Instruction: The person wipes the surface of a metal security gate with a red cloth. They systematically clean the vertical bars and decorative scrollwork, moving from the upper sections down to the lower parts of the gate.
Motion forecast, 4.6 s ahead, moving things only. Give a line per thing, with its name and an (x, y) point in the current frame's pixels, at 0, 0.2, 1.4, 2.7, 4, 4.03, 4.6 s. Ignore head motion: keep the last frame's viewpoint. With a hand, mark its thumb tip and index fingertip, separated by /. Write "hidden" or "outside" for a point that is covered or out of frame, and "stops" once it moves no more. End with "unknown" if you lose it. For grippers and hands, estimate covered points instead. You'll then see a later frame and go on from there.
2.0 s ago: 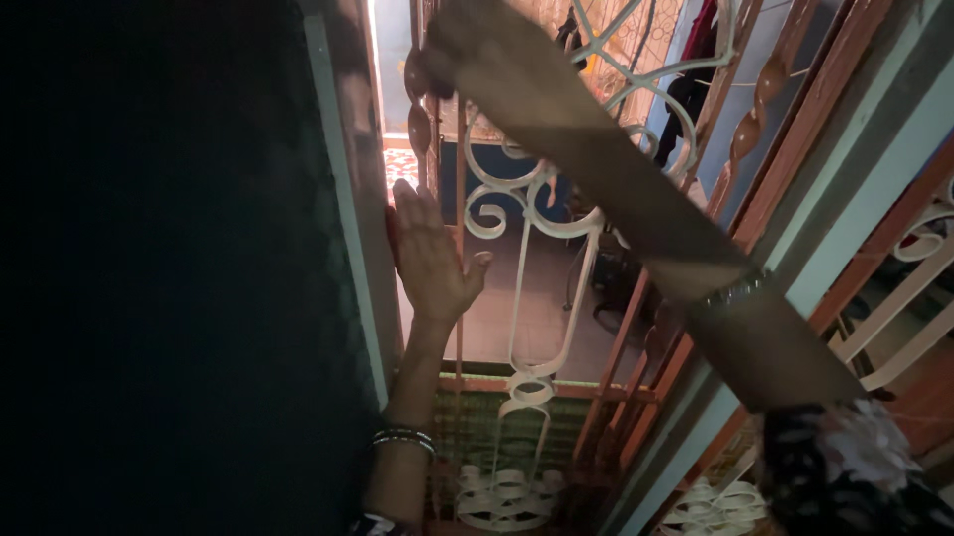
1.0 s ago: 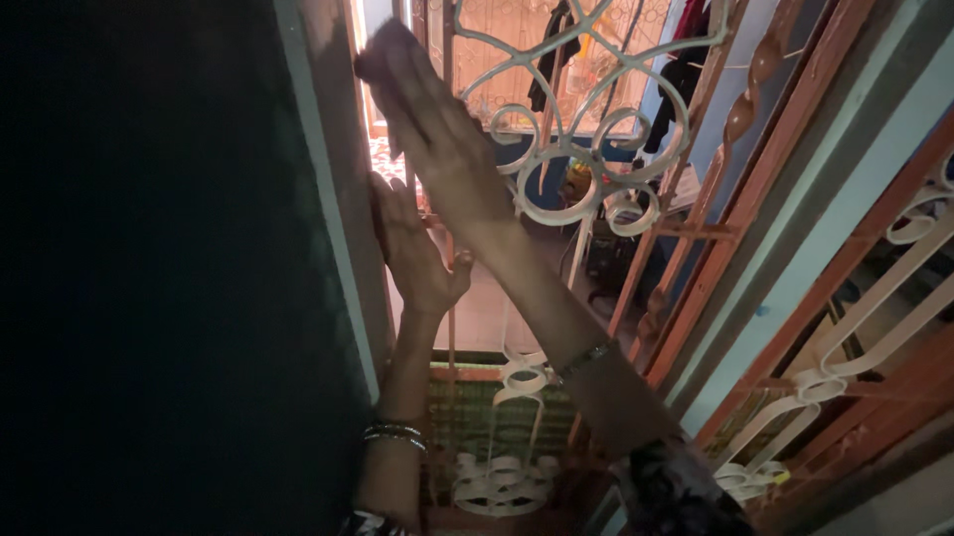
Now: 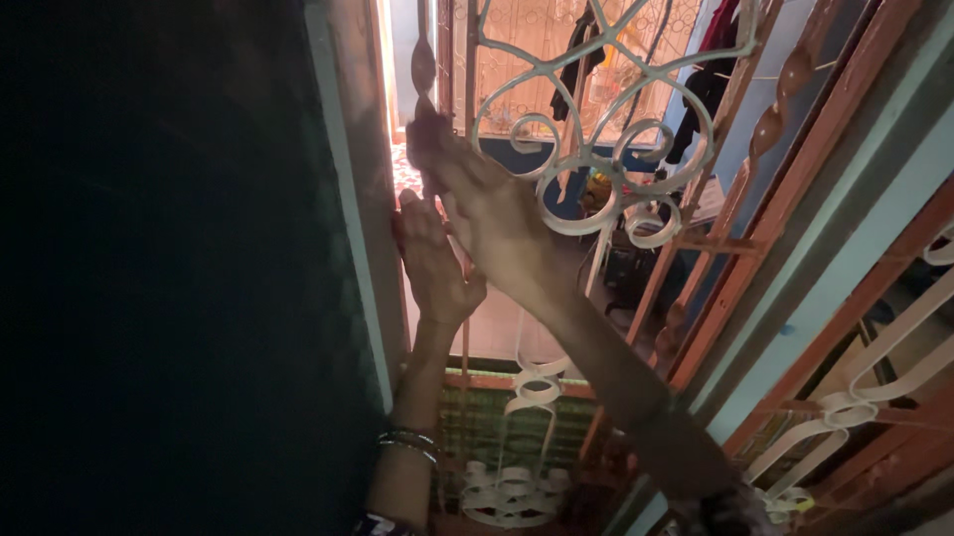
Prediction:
red cloth: (428, 141) (387, 31) (384, 182) (445, 212) (571, 324) (574, 324) (565, 294)
left hand: (483, 257)/(426, 202) (474, 249)/(420, 200) (425, 206)/(374, 171) (444, 236)/(432, 220) (539, 343)/(556, 319) (536, 340)/(551, 315) (520, 221)/(503, 167)
right hand: (456, 190)/(425, 142) (409, 89)/(392, 34) (489, 187)/(484, 165) (522, 249)/(519, 196) (562, 345)/(569, 300) (571, 340)/(580, 295) (578, 265)/(583, 243)

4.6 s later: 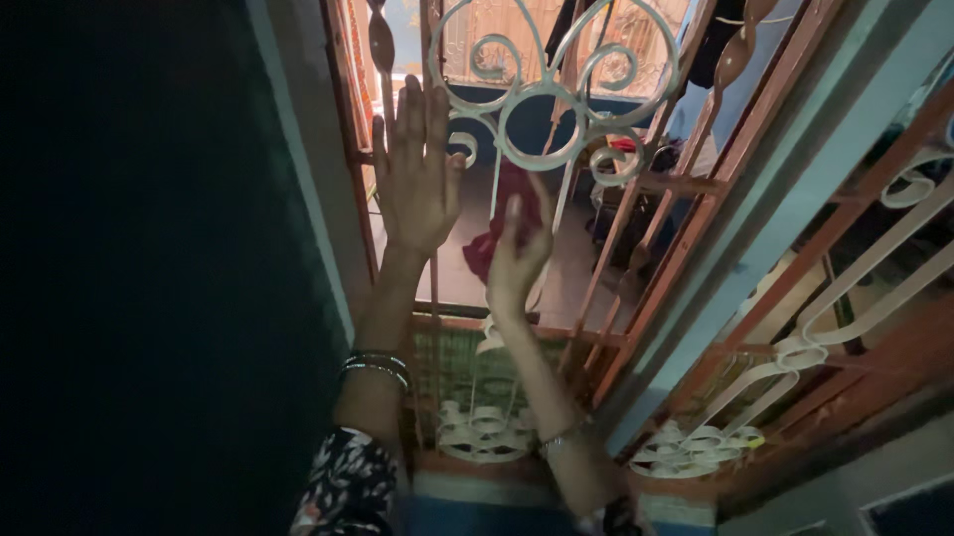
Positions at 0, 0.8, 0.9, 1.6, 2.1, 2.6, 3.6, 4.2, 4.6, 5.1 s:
red cloth: (502, 226) (493, 276) (491, 277) (575, 357) (557, 350) (523, 330) (563, 277) (557, 271) (561, 271) (556, 286)
left hand: (456, 150)/(436, 90) (464, 157)/(448, 102) (465, 159)/(449, 104) (510, 247)/(496, 197) (508, 255)/(516, 214) stops
right hand: (515, 197)/(524, 174) (495, 275)/(509, 244) (503, 268)/(513, 244) (517, 340)/(517, 312) (524, 361)/(520, 330) (510, 355)/(510, 328) (560, 308)/(547, 280) (560, 310)/(541, 274) (563, 294)/(546, 266) (560, 310)/(537, 284)

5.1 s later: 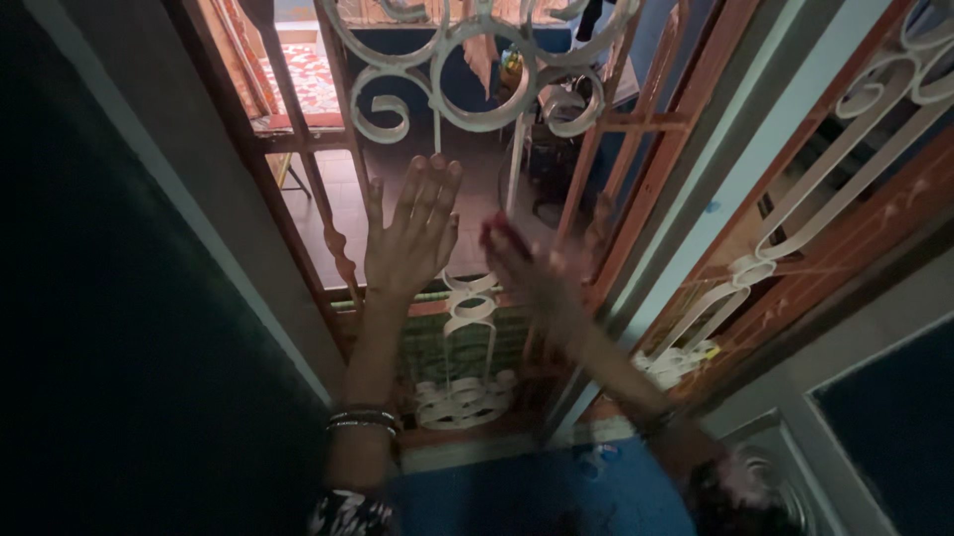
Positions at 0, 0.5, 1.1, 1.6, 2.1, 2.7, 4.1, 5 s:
red cloth: (502, 238) (479, 304) (523, 299) (523, 317) (523, 310) (522, 312) (546, 339) (552, 314)
left hand: (451, 215)/(450, 167) (449, 215)/(453, 168) (458, 214)/(456, 167) (505, 286)/(494, 247) (497, 299)/(487, 261) (494, 325)/(490, 294) stops
right hand: (510, 262)/(483, 240) (477, 317)/(464, 288) (512, 327)/(510, 294) (517, 342)/(514, 312) (518, 339)/(517, 302) (518, 335)/(515, 309) (534, 333)/(560, 296) (553, 305)/(578, 280)

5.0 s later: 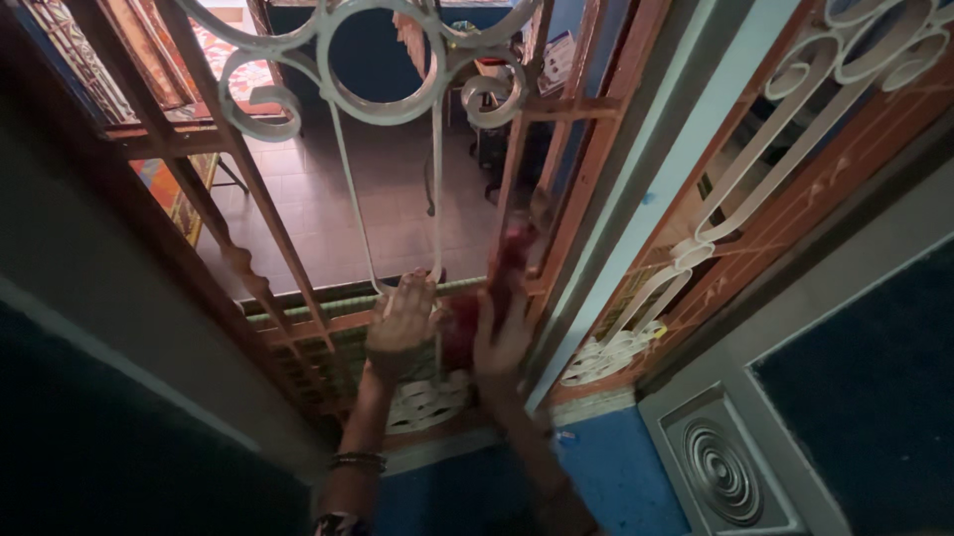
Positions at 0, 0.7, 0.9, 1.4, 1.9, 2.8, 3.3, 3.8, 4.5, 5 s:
red cloth: (489, 298) (532, 325) (515, 255) (535, 269) (539, 264) (526, 150) (515, 169) (553, 157) (552, 172) (519, 287)
right hand: (489, 289)/(513, 261) (529, 331)/(540, 311) (508, 259)/(519, 240) (489, 292)/(474, 279) (500, 303)/(472, 281) (521, 184)/(506, 164) (507, 198)/(532, 165) (566, 149)/(595, 136) (558, 153)/(595, 123) (535, 270)/(539, 249)

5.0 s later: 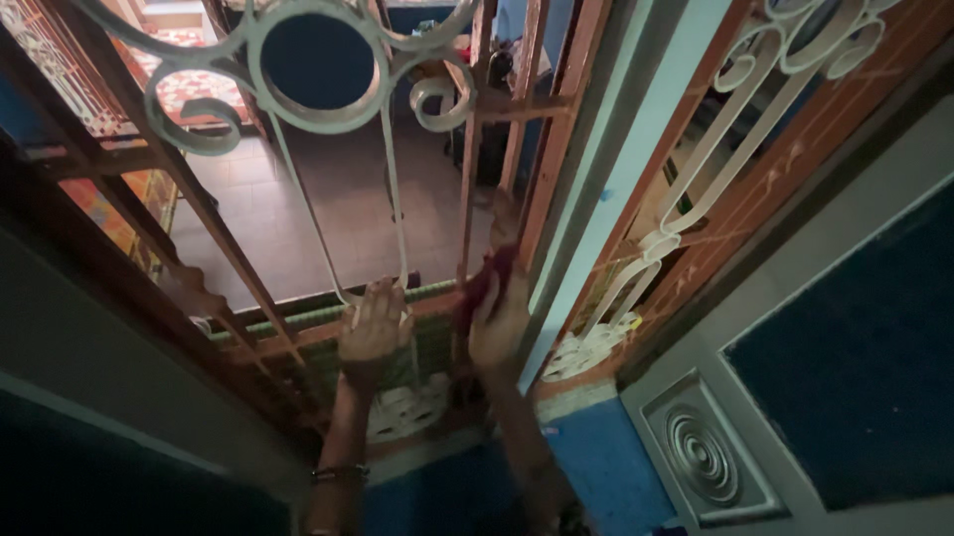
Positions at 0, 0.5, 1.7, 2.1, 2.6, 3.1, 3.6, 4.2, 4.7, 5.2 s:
red cloth: (486, 290) (480, 301) (473, 290) (473, 304) (471, 320) (425, 331) (443, 366) (341, 372) (328, 316) (315, 322)
left hand: (411, 309)/(396, 284) (412, 311)/(396, 285) (411, 316)/(396, 288) (410, 315)/(396, 288) (412, 315)/(396, 289) (407, 317)/(393, 289) (404, 317)/(390, 290) (329, 373)/(313, 353) (346, 350)/(327, 318) (311, 371)/(309, 330)
right hand: (500, 273)/(503, 252) (491, 292)/(511, 251) (476, 301)/(478, 270) (434, 315)/(471, 272) (473, 324)/(480, 295) (433, 338)/(430, 301) (450, 358)/(442, 333) (421, 324)/(409, 311) (392, 353)/(408, 293) (392, 356)/(409, 293)

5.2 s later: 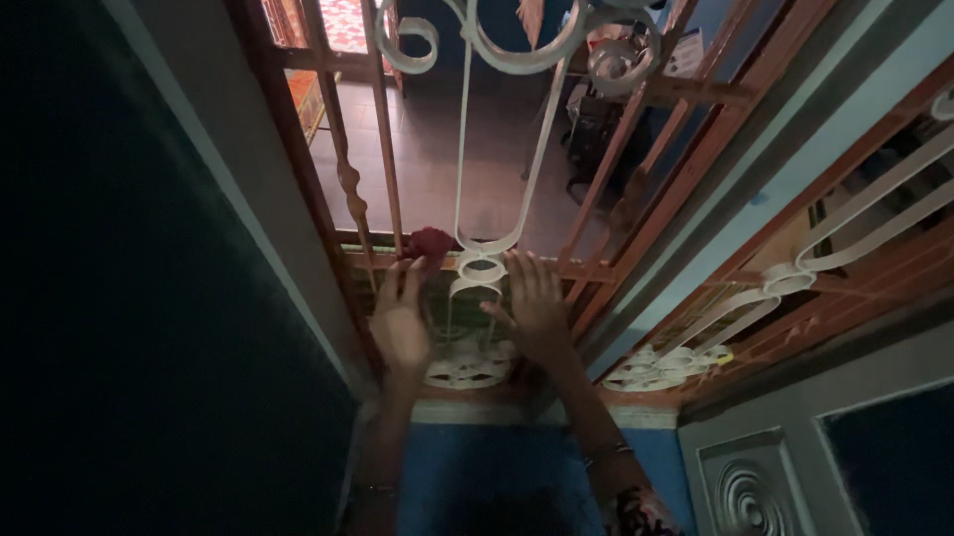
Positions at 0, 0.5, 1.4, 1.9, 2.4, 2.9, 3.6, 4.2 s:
red cloth: (428, 249) (453, 244) (443, 259) (441, 263) (382, 251) (384, 259) (345, 232) (354, 265)
left hand: (410, 291)/(420, 254) (467, 284)/(467, 240) (471, 295)/(462, 246) (457, 304)/(458, 256) (398, 282)/(379, 248) (403, 289)/(386, 250) (371, 266)/(343, 236) (379, 279)/(357, 255)

